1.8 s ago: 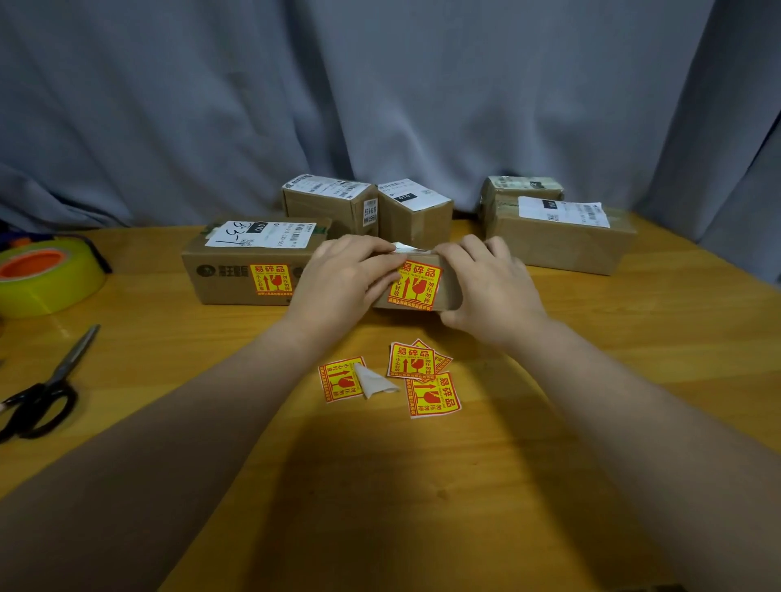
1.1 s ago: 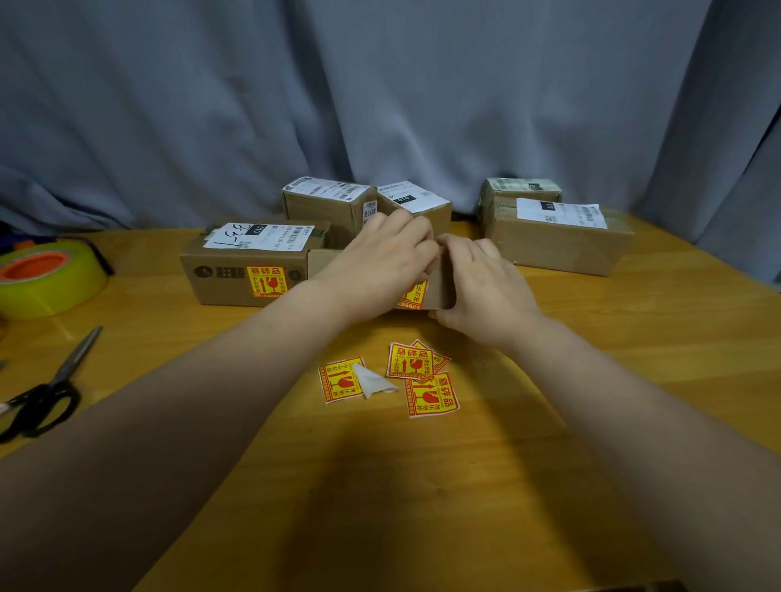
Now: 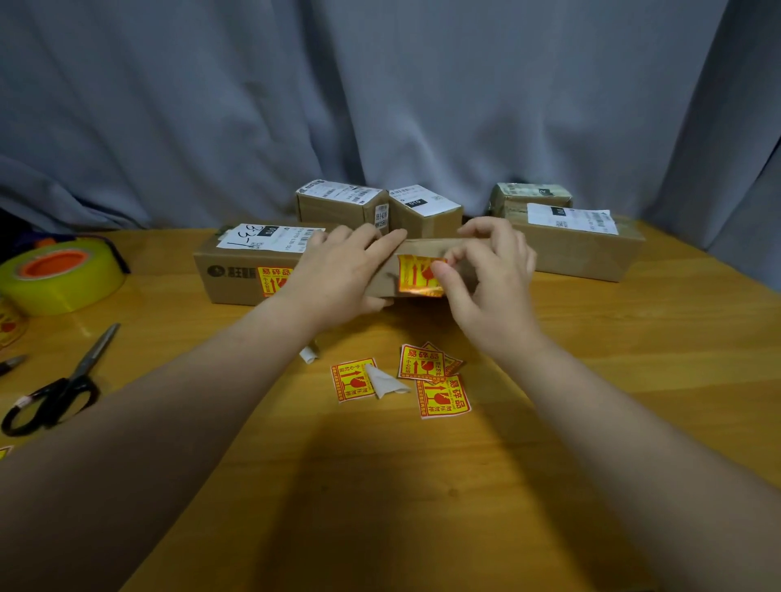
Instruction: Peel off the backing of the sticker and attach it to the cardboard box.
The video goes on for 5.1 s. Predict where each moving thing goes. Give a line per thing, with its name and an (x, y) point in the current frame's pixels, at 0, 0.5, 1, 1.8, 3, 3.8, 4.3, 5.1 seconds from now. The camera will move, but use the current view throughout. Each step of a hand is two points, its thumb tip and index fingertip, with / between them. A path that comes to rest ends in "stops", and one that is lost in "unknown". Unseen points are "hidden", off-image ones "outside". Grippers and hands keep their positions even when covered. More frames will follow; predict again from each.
long plain cardboard box: (393, 269) (395, 272) (397, 273) (396, 271) (396, 272) (394, 284) (397, 289) (387, 280)
yellow fragile sticker: (421, 276) (425, 269) (426, 273) (425, 272) (425, 274) (420, 286) (417, 297) (411, 292)
left hand: (395, 296)/(405, 221) (396, 304)/(419, 224) (395, 300)/(421, 238) (389, 301)/(412, 238) (390, 302)/(409, 236) (419, 248)/(401, 251) (432, 319)/(398, 266) (376, 289)/(360, 250)
right hand: (435, 261)/(445, 269) (442, 250)/(449, 270) (441, 246)/(456, 256) (434, 267)/(437, 224) (447, 295)/(452, 238) (444, 313)/(452, 254) (443, 321)/(445, 263) (434, 315)/(438, 251)

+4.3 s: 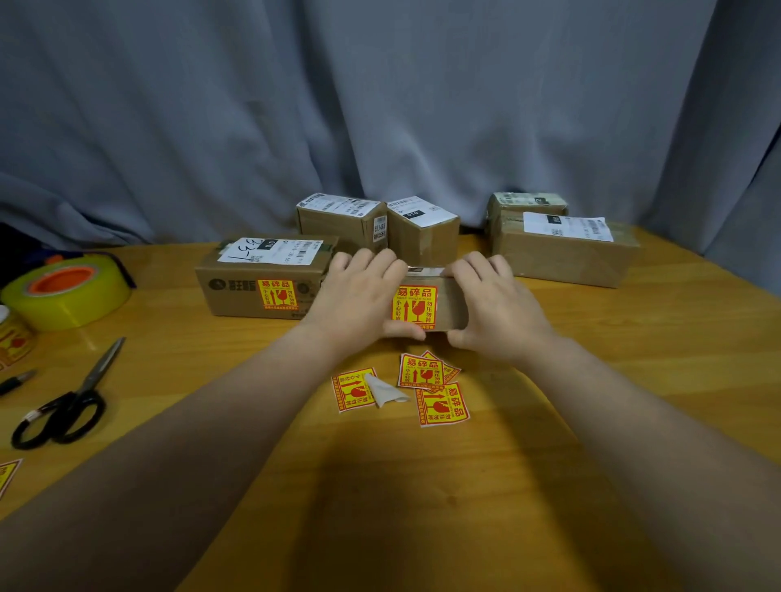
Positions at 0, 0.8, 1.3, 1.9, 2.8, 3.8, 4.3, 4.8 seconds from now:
long plain cardboard box: (395, 299) (385, 291) (311, 282) (312, 285) (315, 264) (306, 272) stops
yellow fragile sticker: (415, 306) (409, 302) (309, 304) (310, 319) (328, 293) (307, 291) stops
cardboard box with printed logo: (264, 277) (264, 277) (190, 257) (186, 262) stops
tall square cardboard box: (343, 222) (343, 222) (343, 222) (343, 222) (440, 246) (425, 275) stops
yellow fragile sticker: (420, 372) (420, 372) (420, 372) (420, 372) (420, 372) (420, 372) (410, 365) (383, 302)
curled white backing paper: (384, 391) (384, 391) (384, 391) (384, 391) (384, 391) (325, 350) (313, 344) (301, 337)
left hand: (429, 328)/(396, 277) (374, 300)/(359, 262) (252, 263)/(239, 250) (330, 267)/(332, 247) (340, 238)/(333, 228) (323, 336)/(325, 323) (395, 343)/(389, 347) (379, 312)/(391, 318)
right hand: (441, 330)/(442, 273) (432, 324)/(435, 261) (330, 318)/(329, 266) (336, 223)/(356, 187) (457, 250)/(450, 205) (408, 378)/(406, 349) (393, 342)/(396, 353) (385, 317)/(387, 314)

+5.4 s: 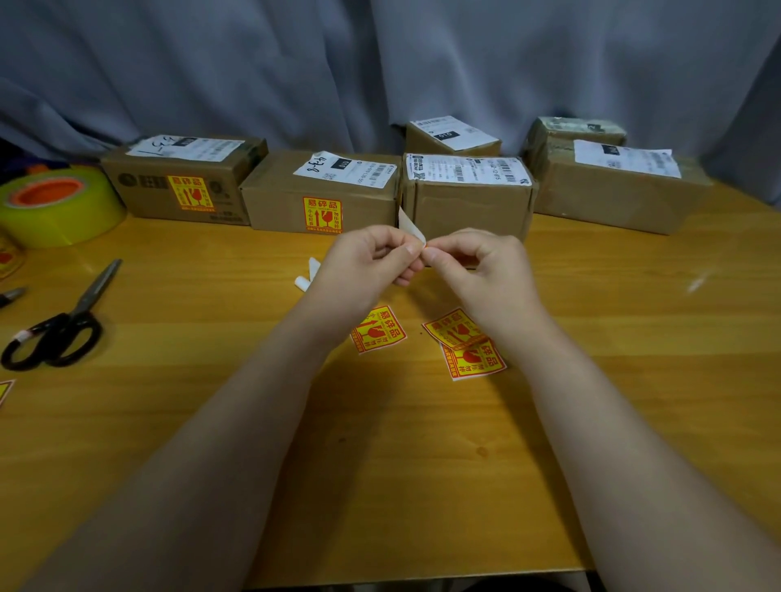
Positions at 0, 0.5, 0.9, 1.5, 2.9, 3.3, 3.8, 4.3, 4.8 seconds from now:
yellow fragile sticker: (414, 232) (411, 240) (425, 244) (428, 263) (411, 263) (433, 269) (419, 240) (428, 260) (431, 257)
left hand: (414, 247)/(426, 251) (418, 258)/(425, 259) (415, 264)/(421, 267) (429, 252)/(427, 259) (397, 257)/(399, 270) (427, 264)/(442, 250) (421, 254)/(429, 251) (428, 269)/(437, 239) (418, 249)/(431, 252)
right hand: (424, 250)/(417, 246) (423, 260)/(415, 260) (424, 263)/(427, 266) (428, 259)/(425, 263) (431, 248)/(426, 237) (430, 258)/(440, 257) (426, 257)/(427, 222) (430, 255)/(439, 253) (428, 247)/(436, 238)

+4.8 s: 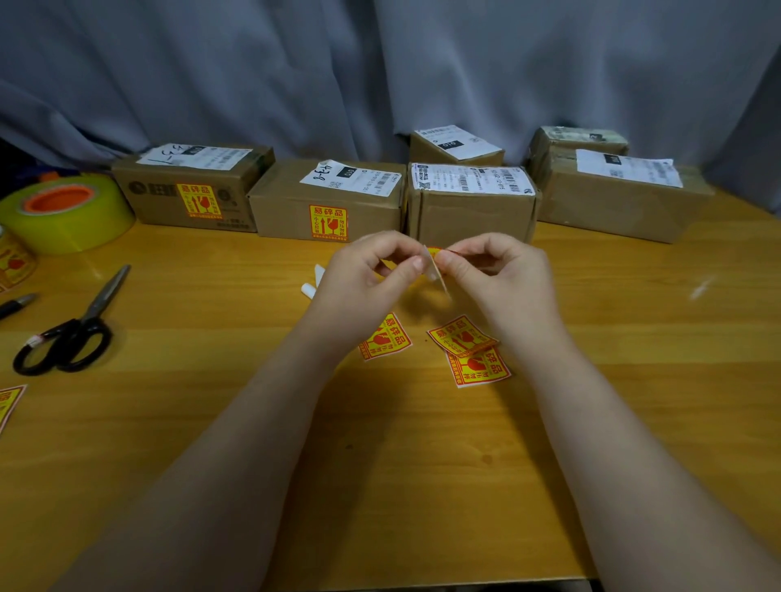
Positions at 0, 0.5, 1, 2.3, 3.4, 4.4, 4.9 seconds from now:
yellow fragile sticker: (437, 266) (428, 285) (440, 271) (454, 251) (446, 256) (497, 221) (484, 236)
curled white backing paper: hidden hidden (424, 250) (417, 254) hidden (373, 295) (373, 295)
left hand: (424, 258)/(438, 261) (425, 264)/(435, 267) (424, 259)/(432, 237) (408, 245)/(411, 246) (422, 251)/(412, 231) (450, 214)/(436, 208) (440, 188)/(431, 165)
right hand: (434, 255)/(442, 247) (431, 264)/(429, 255) (441, 252)/(440, 250) (464, 238)/(460, 237) (429, 280)/(449, 239) (506, 209)/(505, 226) (474, 213)/(480, 229)

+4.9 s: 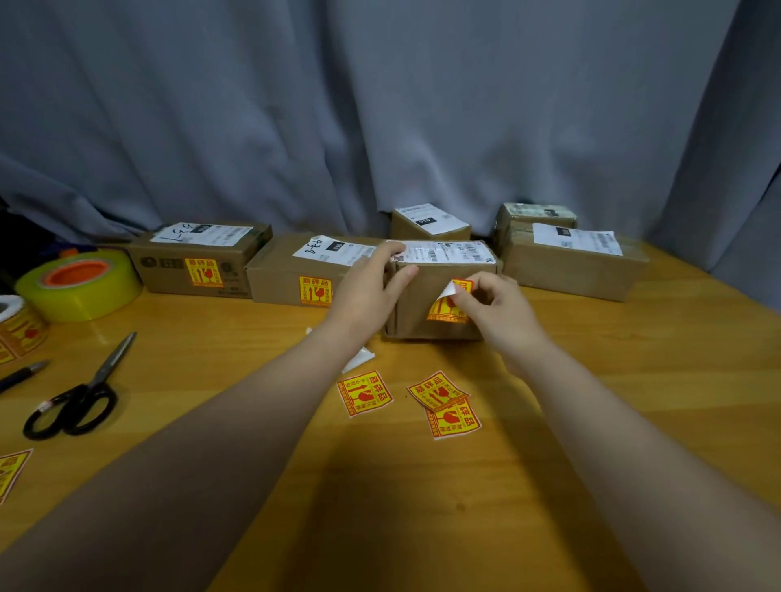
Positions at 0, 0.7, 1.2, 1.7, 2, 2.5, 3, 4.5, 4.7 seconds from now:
tall square cardboard box: (439, 287) (424, 299) (424, 300) (425, 299) (423, 299) (423, 298) (426, 303) (232, 287) (234, 286)
yellow fragile sticker: (451, 303) (430, 296) (427, 295) (427, 296) (427, 296) (426, 293) (428, 297) hidden (234, 302)
left hand: (413, 264)/(406, 244) (408, 254)/(404, 258) (412, 268)/(400, 256) (412, 268)/(397, 258) (427, 295)/(397, 258) (412, 271)/(393, 263) (432, 314)/(395, 259) (263, 277)/(262, 241) (339, 278)/(341, 250)
right hand: (441, 284)/(448, 297) (415, 272)/(436, 291) (409, 273)/(446, 293) (418, 275)/(461, 293) (435, 260)/(471, 289) (432, 312)/(473, 295) (420, 283)/(471, 293) (323, 289)/(318, 265) (396, 265)/(396, 250)

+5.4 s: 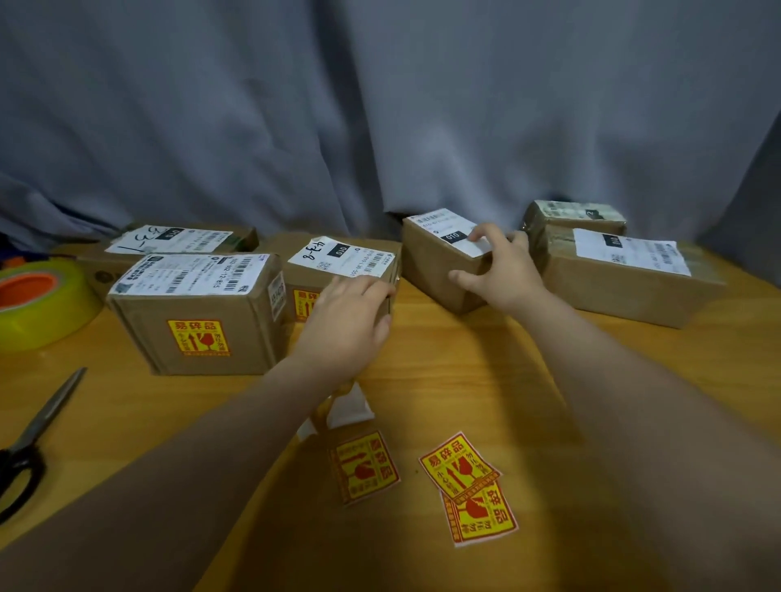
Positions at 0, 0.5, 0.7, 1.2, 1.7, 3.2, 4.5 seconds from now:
small cardboard box: (449, 258) (456, 357) (445, 349) (440, 341) stops
yellow fragile sticker: (458, 465) (458, 465) (460, 463) (437, 427) (456, 431) (423, 392) (435, 402)
left hand: (391, 308)/(396, 280) (436, 381)/(430, 373) (471, 456)/(441, 407) (451, 413)/(439, 408) (421, 410)/(428, 420) (421, 396)/(433, 405) (426, 393)/(430, 417)
right hand: (451, 267)/(468, 238) (494, 383)/(487, 331) (484, 367)/(479, 319) (454, 390)/(469, 376) (437, 396)/(437, 405) (435, 402)/(430, 392) (450, 387)/(443, 397)

